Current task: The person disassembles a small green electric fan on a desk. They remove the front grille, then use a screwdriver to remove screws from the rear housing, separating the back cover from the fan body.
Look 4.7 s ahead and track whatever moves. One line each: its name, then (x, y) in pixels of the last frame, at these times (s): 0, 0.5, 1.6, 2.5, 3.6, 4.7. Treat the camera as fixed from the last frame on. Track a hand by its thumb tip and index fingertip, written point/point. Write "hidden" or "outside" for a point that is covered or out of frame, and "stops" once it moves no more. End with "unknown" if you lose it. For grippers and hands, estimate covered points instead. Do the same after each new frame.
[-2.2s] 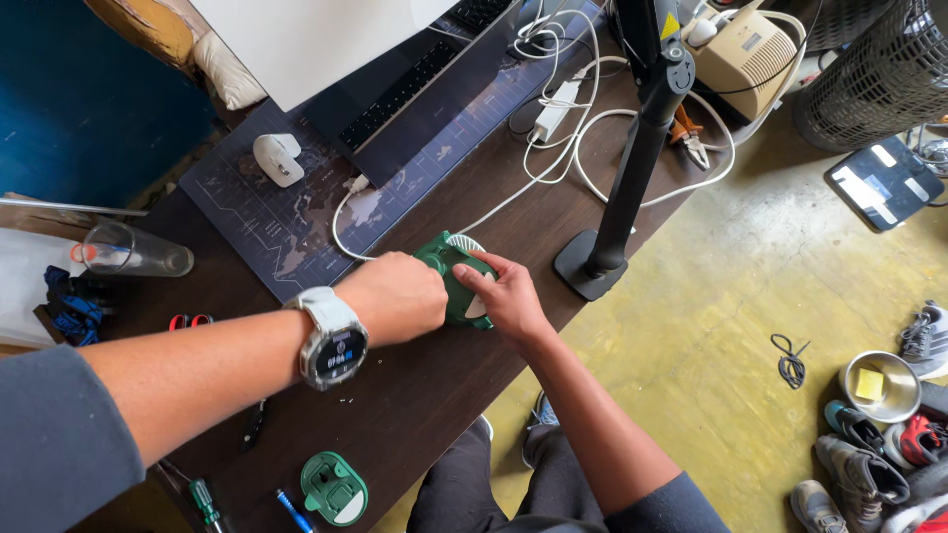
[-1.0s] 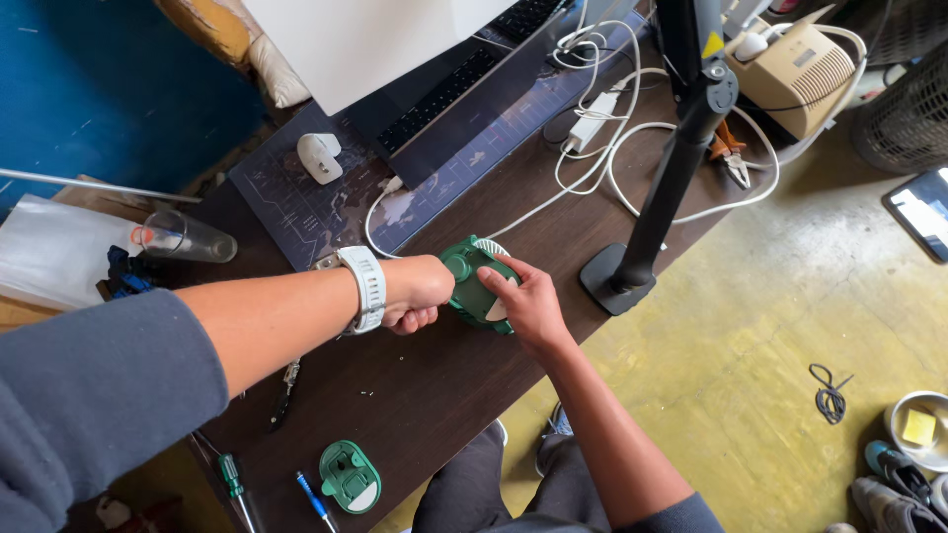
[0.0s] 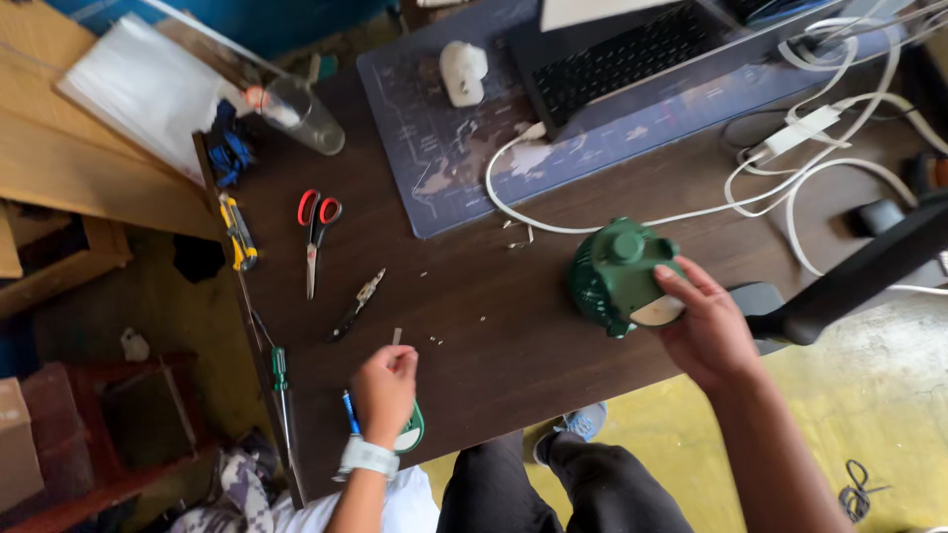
small green electric fan: (625, 275) (622, 259) (646, 252) (650, 250) (647, 252) (643, 254)
small orange-handled screwdriver: (396, 343) (429, 326) (558, 257) (567, 280) (553, 284) (559, 280)
tiny silver screw: (440, 342) (440, 342) hidden hidden (604, 291) (605, 288)
left hand: (413, 351)/(410, 350) (428, 331)/(428, 327) (602, 244)/(587, 246) (610, 274)/(597, 272) (593, 285)/(589, 279) (600, 287)/(591, 274)
right hand: (666, 270)/(651, 253) (660, 281)/(662, 259) (645, 283)/(670, 253) (640, 284)/(671, 259) stops

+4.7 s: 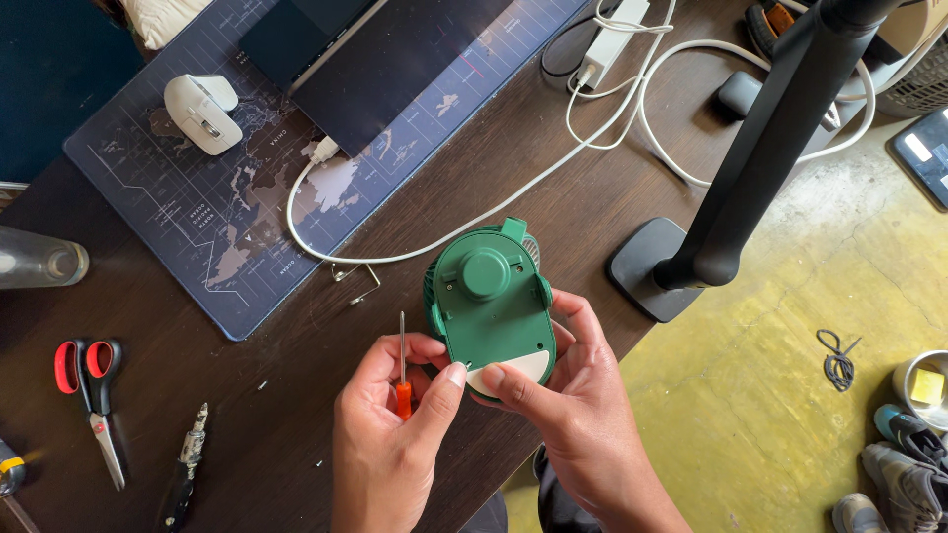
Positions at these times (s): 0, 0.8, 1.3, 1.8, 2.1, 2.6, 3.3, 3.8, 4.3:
small orange-handled screwdriver: (403, 385) (400, 386) (408, 386) (415, 387) (423, 387) (387, 439) (467, 412) (469, 397) hidden
tiny silver screw: (468, 363) (472, 365) (474, 366) (484, 367) (490, 368) (499, 370) (505, 368) hidden hidden
left hand: (457, 371)/(444, 351) (465, 374)/(444, 359) (464, 371)/(452, 365) (467, 372)/(458, 371) (474, 370)/(464, 375) (397, 426)/(413, 383) (474, 431)/(451, 406) (469, 430)/(456, 400) (502, 398)/(466, 404)
right hand: (491, 371)/(522, 296) (485, 374)/(516, 300) (485, 368)/(523, 295) (491, 369)/(527, 296) (498, 369)/(533, 298) (514, 371)/(548, 300) (516, 373)/(543, 303) (507, 369)/(537, 305) (497, 376)/(507, 318)

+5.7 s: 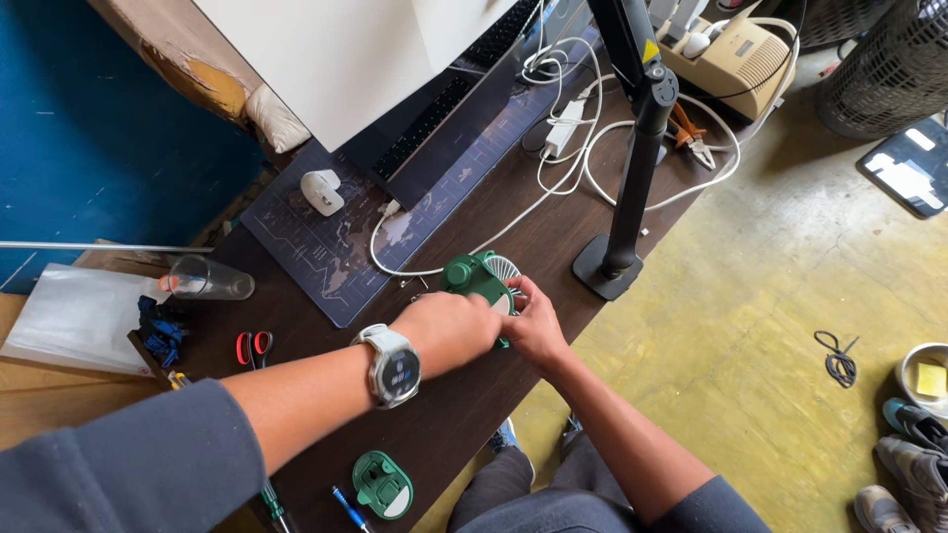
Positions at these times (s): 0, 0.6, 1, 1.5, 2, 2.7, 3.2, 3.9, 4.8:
small orange-handled screwdriver: hidden hidden hidden hidden hidden hidden hidden (353, 323) (380, 393)
left hand: (479, 328)/(468, 320) (488, 328)/(475, 320) (477, 340)/(470, 339) (489, 323)/(469, 320) (469, 329)/(462, 329) (480, 335)/(470, 333) (469, 346)/(465, 342) (361, 340)/(369, 345) (382, 393)/(379, 393)
right hand: (481, 315)/(494, 289) (483, 320)/(494, 293) (486, 314)/(500, 290) (486, 322)/(496, 295) (486, 321)/(498, 295) (484, 324)/(494, 292) (482, 325)/(493, 297) (493, 318)/(504, 285) (501, 289)/(494, 273)

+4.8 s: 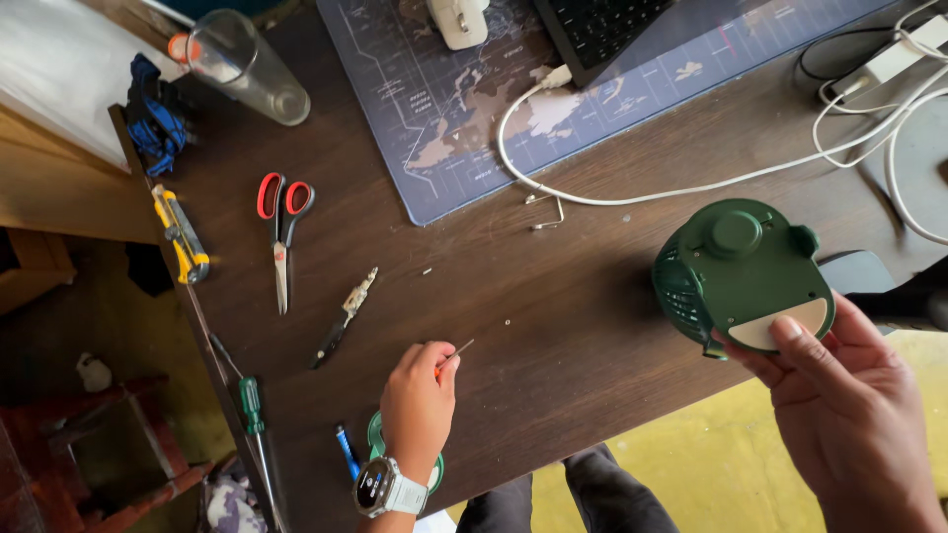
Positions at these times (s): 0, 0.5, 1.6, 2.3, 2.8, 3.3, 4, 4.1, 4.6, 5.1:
small green electric fan: (741, 277) (754, 284) (728, 280) (761, 272) (766, 267) (757, 283) (765, 282) (764, 281) (775, 282) (780, 278)
small orange-handled screwdriver: (450, 357) (424, 338) (458, 267) (812, 321) (820, 328) (674, 254) (691, 266) stops
tiny silver screw: hidden hidden hidden hidden hidden (752, 321) (774, 325) (775, 325) (791, 326) hidden
left hand: (455, 358)/(449, 356) (447, 331)/(445, 333) (493, 266)/(494, 277) (816, 323)/(832, 305) (814, 327)/(841, 306) (731, 269)/(712, 223) (750, 271)/(726, 233) (753, 270)/(729, 233) (766, 274)/(743, 231) (763, 274)/(743, 229)
right hand: (790, 320)/(771, 283) (815, 348)/(802, 303) (760, 344)/(745, 310) (802, 344)/(778, 299) (796, 341)/(769, 299) (809, 337)/(775, 300) (813, 328)/(780, 305) (811, 326)/(781, 306) (825, 334)/(790, 309) (832, 326)/(827, 320)

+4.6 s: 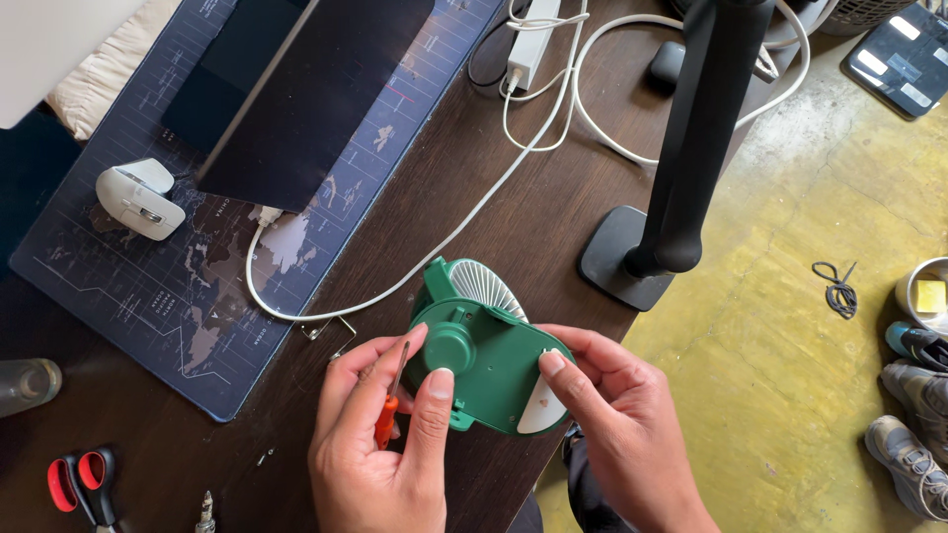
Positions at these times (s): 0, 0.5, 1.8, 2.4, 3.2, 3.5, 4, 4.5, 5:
small orange-handled screwdriver: (390, 403) (389, 403) (398, 393) (394, 394) (396, 391) (395, 392) (396, 385) (493, 411) (502, 415)
left hand: (448, 373)/(422, 331) (448, 372)/(424, 327) (455, 365)/(429, 326) (450, 367)/(425, 327) (451, 366)/(428, 325) (453, 365)/(429, 324) (411, 390)/(406, 329) (494, 437)/(488, 385) (493, 439)/(481, 404)
right hand: (554, 363)/(532, 341) (553, 356)/(552, 347) (566, 349)/(565, 324) (566, 347)/(554, 324) (562, 345)/(554, 324) (557, 345)/(553, 322) (555, 353)/(543, 329) (540, 365)/(522, 346) (540, 359)/(523, 344)

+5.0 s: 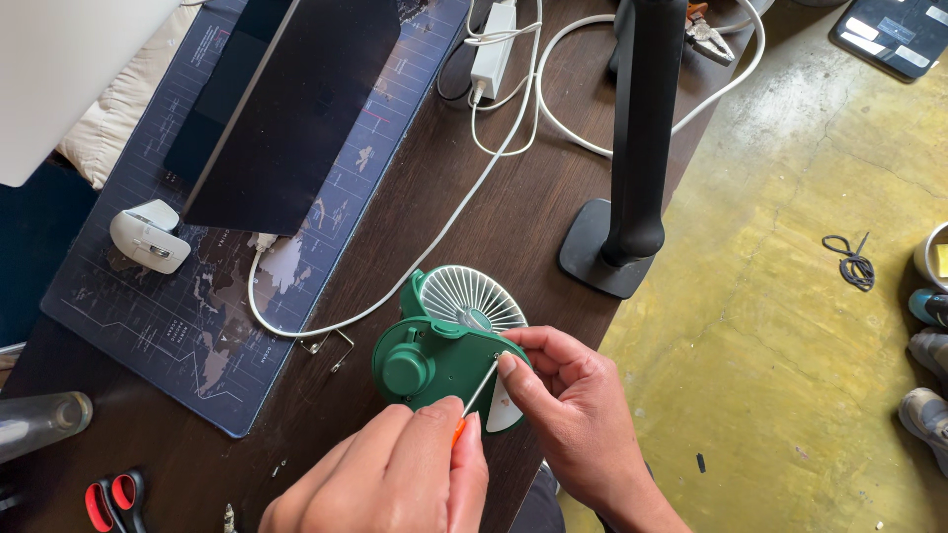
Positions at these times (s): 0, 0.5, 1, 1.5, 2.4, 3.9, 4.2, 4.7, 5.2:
small green electric fan: (452, 348) (449, 351) (446, 334) (444, 350) (498, 367) (488, 364) (485, 364) (479, 372) (462, 394)
small orange-handled screwdriver: (464, 416) (462, 410) hidden hidden hidden hidden hidden hidden (415, 486)
left hand: (456, 439)/(443, 407) (464, 438)/(446, 404) (518, 380)/(512, 392) (557, 416)/(553, 397) (534, 384)/(506, 390) (492, 408)/(476, 390) (485, 419)/(467, 400) (481, 426)/(469, 411) (433, 506)/(412, 472)
right hand: (503, 360)/(491, 346) (500, 365)/(489, 351) (511, 363)/(500, 345) (521, 369)/(510, 356) (520, 373)/(504, 363) (510, 392)/(503, 374) (502, 394)/(499, 375) (496, 403)/(498, 383) (508, 386)/(499, 366)

